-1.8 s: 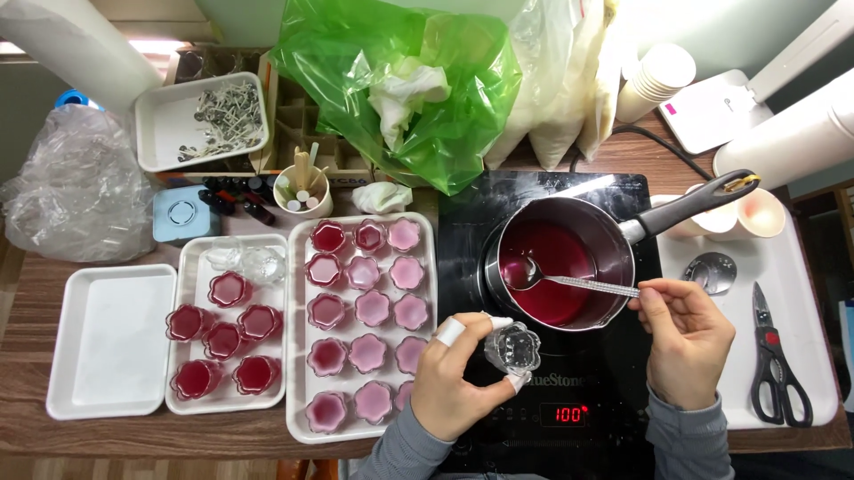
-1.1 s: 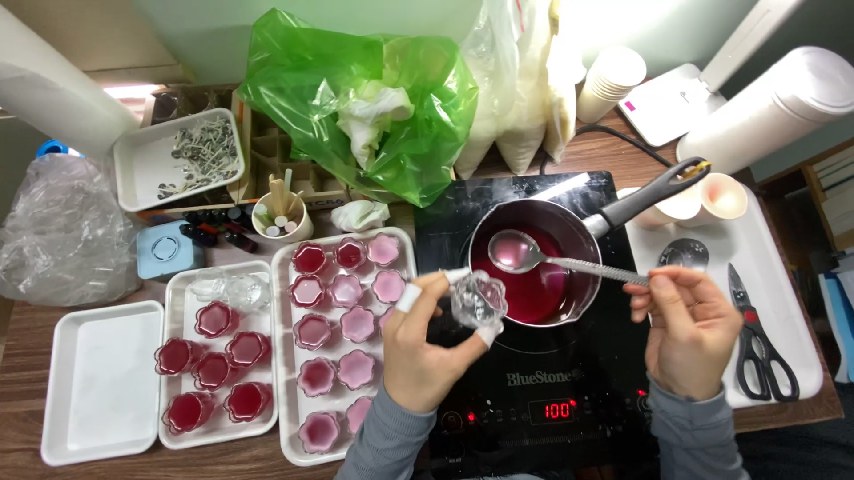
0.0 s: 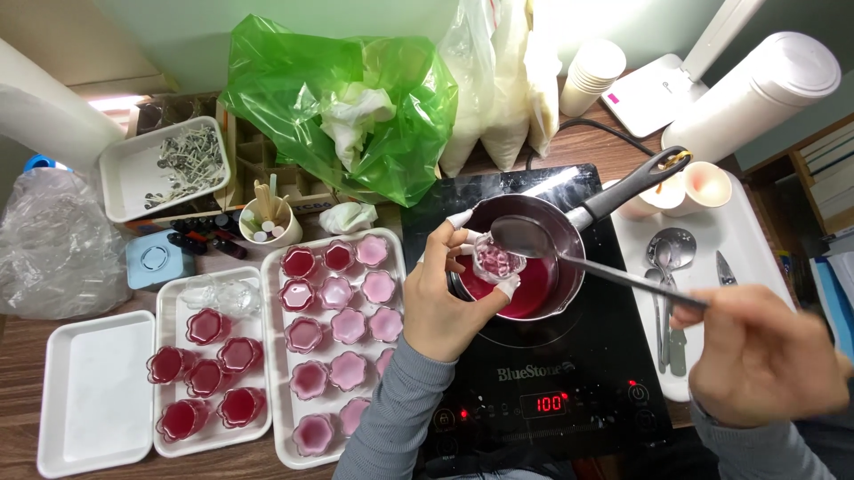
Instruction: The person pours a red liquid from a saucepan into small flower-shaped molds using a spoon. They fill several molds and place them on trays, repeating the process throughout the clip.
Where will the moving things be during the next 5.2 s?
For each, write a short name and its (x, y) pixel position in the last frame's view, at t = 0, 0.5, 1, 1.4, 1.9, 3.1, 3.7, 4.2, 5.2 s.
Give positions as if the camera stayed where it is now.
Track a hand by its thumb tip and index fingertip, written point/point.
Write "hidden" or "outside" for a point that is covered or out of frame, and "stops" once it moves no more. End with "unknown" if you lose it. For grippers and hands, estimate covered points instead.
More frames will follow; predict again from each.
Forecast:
metal spoon: (594, 269) (557, 239) (531, 250) (527, 275) (550, 252) (585, 260) (557, 237) (533, 244) (537, 258)
clear flower-shaped mold: (496, 259) (431, 269) (430, 285) (427, 288) (444, 285) (492, 256) (441, 278) (435, 306) (438, 297)
left hand: (509, 280)/(458, 217) (450, 291)/(395, 238) (447, 308)/(395, 257) (446, 311)/(393, 263) (460, 308)/(415, 253) (501, 281)/(453, 216) (457, 303)/(398, 248) (451, 326)/(395, 278) (455, 319)/(396, 270)
right hand: (717, 300)/(731, 289) (632, 243)/(634, 237) (586, 251)/(586, 242) (590, 264)/(585, 258) (635, 255)/(628, 248) (700, 272)/(710, 263) (624, 241)/(625, 233) (590, 246)/(591, 238) (620, 256)/(613, 249)

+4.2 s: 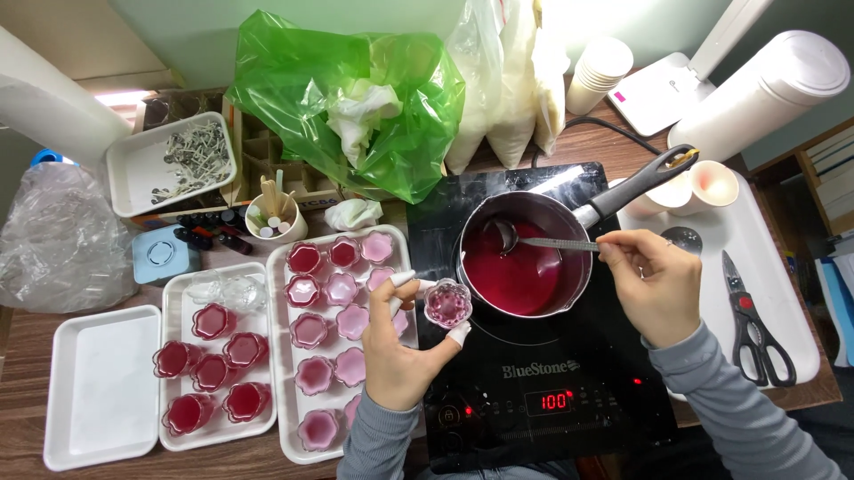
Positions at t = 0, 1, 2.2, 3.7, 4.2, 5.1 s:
metal spoon: (544, 243) (548, 257) (612, 243) (540, 257) (539, 264) (608, 211)
clear flower-shaped mold: (447, 304) (450, 296) (518, 250) (437, 272) (437, 275) (501, 247)
left hand: (462, 325)/(407, 276) (467, 318)/(409, 268) (529, 274)/(480, 206) (453, 293)/(391, 249) (453, 296)/(392, 250) (509, 273)/(466, 211)
right hand: (603, 246)/(604, 237) (633, 256)/(625, 249) (732, 250)/(732, 243) (600, 249)/(595, 242) (617, 252)/(609, 247) (720, 202)/(712, 200)

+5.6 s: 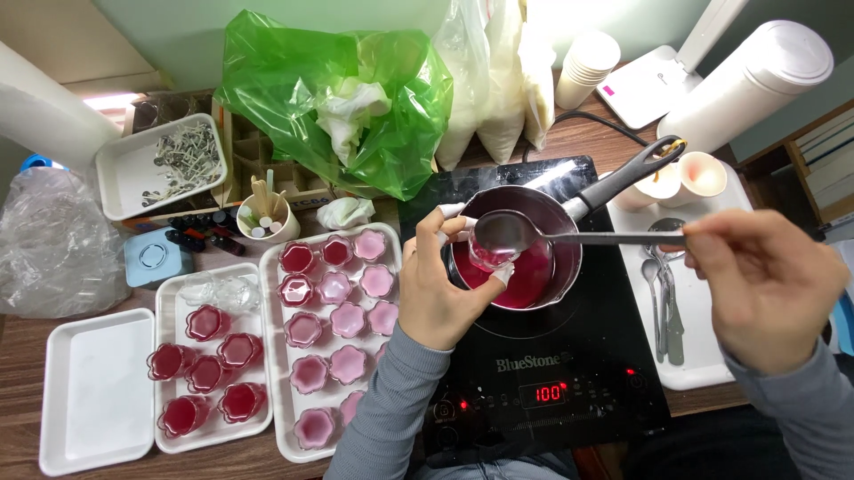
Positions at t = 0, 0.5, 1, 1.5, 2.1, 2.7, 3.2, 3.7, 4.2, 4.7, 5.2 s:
metal spoon: (582, 237) (588, 219) (555, 234) (525, 269) (545, 243) (587, 207) (576, 234) (595, 219) (557, 236) (515, 245) (524, 254)
clear flower-shaped mold: (492, 249) (480, 251) (444, 253) (433, 261) (436, 262) (483, 250) (487, 251) (483, 256) (455, 266) (442, 273) (432, 272)
left hand: (506, 273)/(452, 208) (492, 277)/(439, 215) (461, 275)/(397, 227) (450, 281)/(381, 235) (453, 284)/(392, 236) (495, 274)/(441, 214) (500, 272)/(443, 213) (495, 279)/(441, 219) (470, 290)/(408, 238) (457, 295)/(396, 247) (449, 293)/(385, 248)
right hand: (697, 232)/(700, 230) (694, 208)/(683, 208) (620, 231)/(619, 225) (587, 253)/(579, 248) (629, 233)/(620, 228) (694, 195)/(685, 187) (687, 225)/(685, 216) (711, 208)/(703, 205) (624, 236)/(621, 227) (571, 244)/(565, 237) (600, 246)/(587, 239)

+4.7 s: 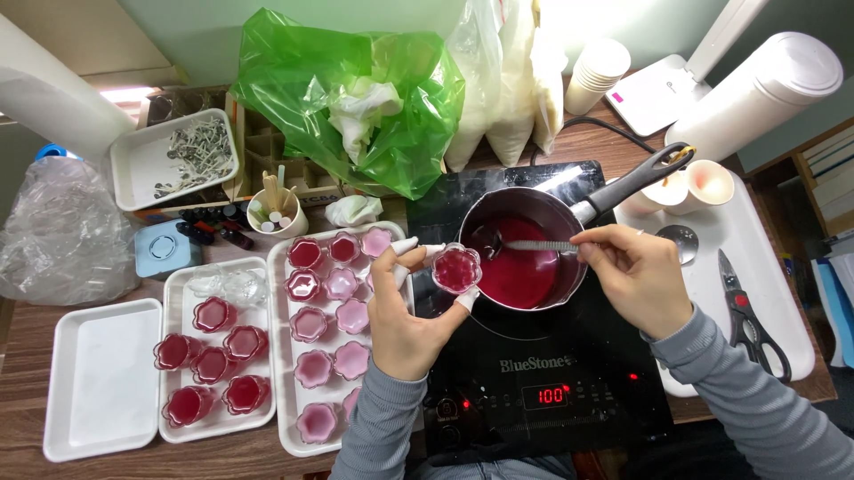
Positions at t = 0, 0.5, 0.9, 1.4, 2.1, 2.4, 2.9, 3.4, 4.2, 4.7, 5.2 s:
metal spoon: (527, 245) (534, 255) (573, 231) (585, 230) (607, 209) (578, 229) (544, 273) (550, 254) (585, 223) (591, 253) (577, 216)
clear flower-shaped mold: (456, 269) (446, 268) (467, 260) (500, 251) (490, 251) (472, 254) (460, 255) (457, 254) (502, 251) (501, 250) (469, 252)
left hand: (470, 292)/(411, 242) (462, 289)/(401, 243) (480, 285)/(422, 231) (511, 274)/(456, 214) (501, 275)/(447, 217) (486, 276)/(426, 224) (477, 277)/(414, 226) (473, 276)/(412, 229) (512, 276)/(456, 214) (511, 276)/(454, 216) (483, 275)/(423, 221)
right hand: (583, 246)/(577, 239) (611, 249)/(598, 242) (669, 233)/(654, 223) (692, 223)/(677, 212) (722, 204)/(707, 201) (663, 220)/(652, 215) (607, 249)/(595, 246) (631, 239)/(618, 235) (691, 204)/(676, 197) (713, 267)/(714, 261) (664, 205)/(653, 199)

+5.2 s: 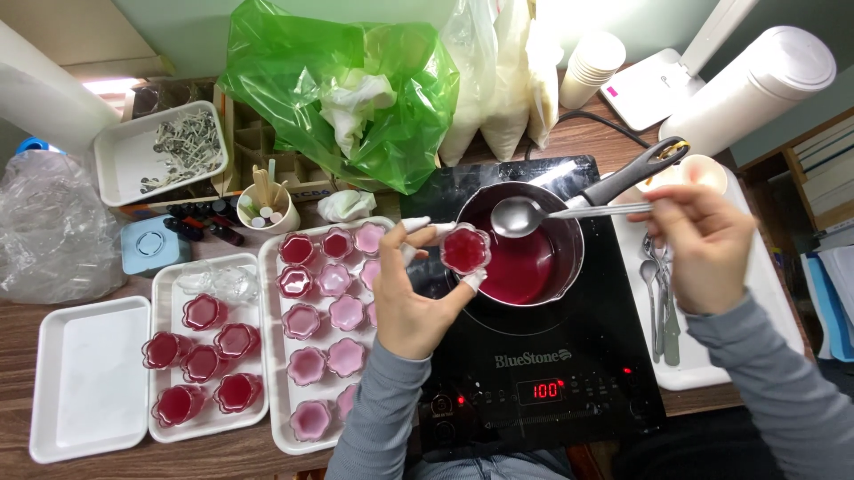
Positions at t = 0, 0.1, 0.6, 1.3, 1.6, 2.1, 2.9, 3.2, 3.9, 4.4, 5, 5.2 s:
metal spoon: (574, 213) (561, 219) (528, 253) (553, 235) (591, 213) (587, 222) (602, 228) (592, 213) (527, 262) (551, 233) (596, 205) (589, 213)
clear flower-shaped mold: (466, 249) (458, 248) (447, 252) (450, 251) (470, 249) (497, 250) (493, 251) (480, 250) (466, 246) (459, 243) (484, 245) (493, 250)
left hand: (480, 273)/(420, 219) (473, 272)/(411, 218) (461, 276)/(396, 230) (465, 274)/(399, 223) (484, 272)/(425, 218) (510, 274)/(455, 212) (501, 276)/(448, 216) (493, 275)/(437, 218) (481, 270)/(420, 217) (474, 266)/(410, 215) (496, 269)/(446, 216) (504, 272)/(452, 217)
right hand: (661, 203)/(650, 196) (639, 211)/(629, 204) (585, 240)/(576, 234) (638, 224)/(624, 218) (694, 201)/(679, 195) (701, 203)/(683, 201) (742, 223)/(734, 216) (689, 204)/(676, 199) (585, 241)/(575, 236) (634, 216)/(621, 209) (707, 178)/(689, 173) (694, 185)/(681, 178)

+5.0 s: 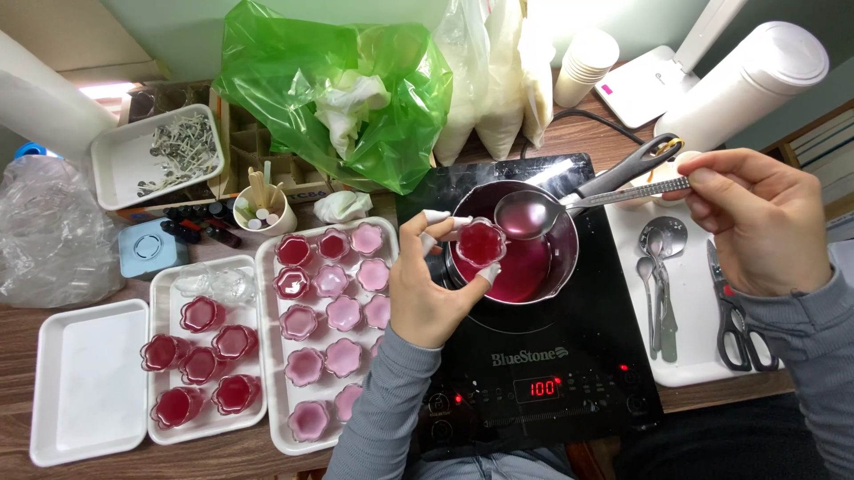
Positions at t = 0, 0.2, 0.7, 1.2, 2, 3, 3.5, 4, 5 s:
metal spoon: (592, 201) (585, 209) (586, 233) (593, 199) (534, 248) (592, 195) (587, 234) (578, 240) (448, 218)
clear flower-shaped mold: (480, 243) (489, 248) (489, 247) (488, 248) (465, 242) (485, 241) (488, 243) (485, 247) (356, 290)
left hand: (492, 266)/(441, 214) (500, 270)/(448, 215) (502, 270)/(448, 216) (496, 273)/(448, 219) (481, 268)/(423, 213) (496, 267)/(446, 212) (498, 268)/(448, 211) (494, 271)/(442, 213) (381, 310)/(301, 265)
right hand: (703, 173)/(685, 168) (689, 180)/(676, 173) (710, 232)/(709, 212) (693, 179)/(680, 175) (593, 219)/(584, 214) (701, 152)/(686, 156) (719, 235)/(716, 220) (713, 259)/(719, 247) (531, 165)/(519, 167)

